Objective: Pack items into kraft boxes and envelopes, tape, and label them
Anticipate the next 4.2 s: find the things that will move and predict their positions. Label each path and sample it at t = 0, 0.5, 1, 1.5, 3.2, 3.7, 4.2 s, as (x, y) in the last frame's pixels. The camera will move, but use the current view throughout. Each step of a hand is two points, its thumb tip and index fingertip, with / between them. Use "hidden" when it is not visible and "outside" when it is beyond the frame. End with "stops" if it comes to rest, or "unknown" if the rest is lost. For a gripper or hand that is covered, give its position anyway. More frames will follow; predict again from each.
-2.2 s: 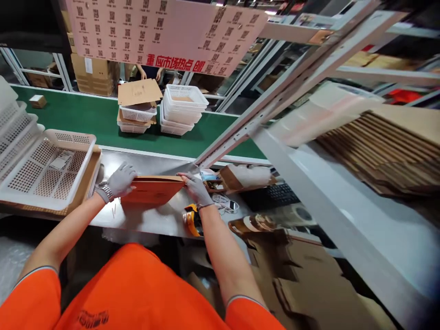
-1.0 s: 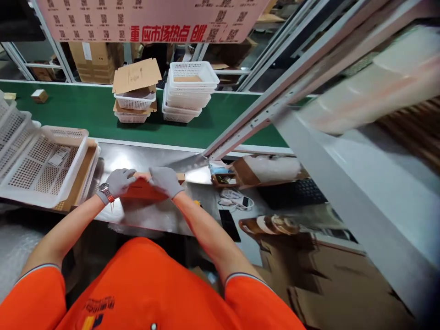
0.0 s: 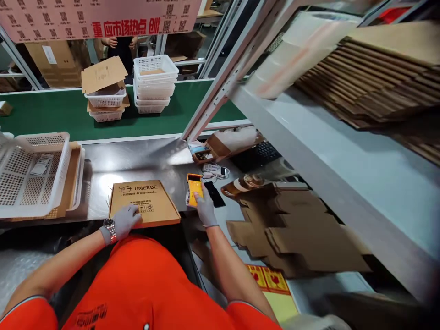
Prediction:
flat kraft box with UNEEDE logo: (144, 204) (143, 200) (146, 201) (148, 201) (146, 190) (148, 201) (146, 198)
yellow tape dispenser: (194, 191) (171, 226) (155, 244) (152, 247) (145, 177) hidden hidden
left hand: (133, 222)/(139, 220) (145, 233)/(150, 224) (152, 217)/(148, 225) (150, 197)/(146, 202) (128, 175)/(133, 170) (141, 204)/(135, 193) (153, 235)/(150, 210)
right hand: (194, 191)/(198, 182) (178, 223)/(176, 216) (155, 251)/(156, 242) (148, 259)/(151, 246) (144, 186)/(146, 174) unknown

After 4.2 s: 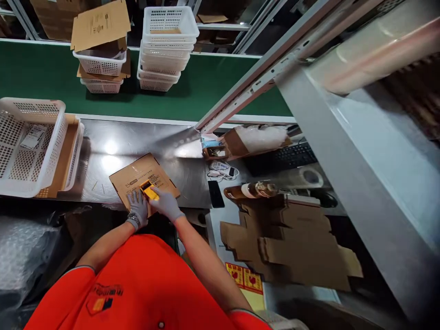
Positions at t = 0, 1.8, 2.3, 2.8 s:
flat kraft box with UNEEDE logo: (144, 184) (153, 190) (153, 188) (137, 189)
yellow tape dispenser: hidden (177, 218) (187, 230) (172, 207)
left hand: (146, 221)/(146, 196) (138, 189)/(128, 171) (135, 188)/(126, 173) (117, 199)/(107, 192)

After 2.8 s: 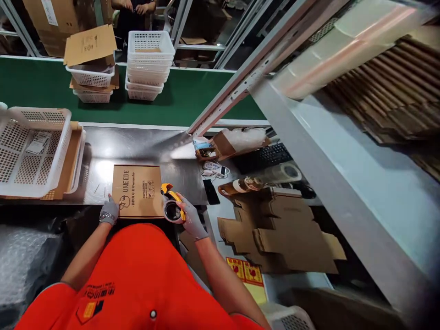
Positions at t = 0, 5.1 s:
flat kraft box with UNEEDE logo: (137, 191) (151, 190)
left hand: (119, 202)/(109, 195) (136, 183)/(134, 175)

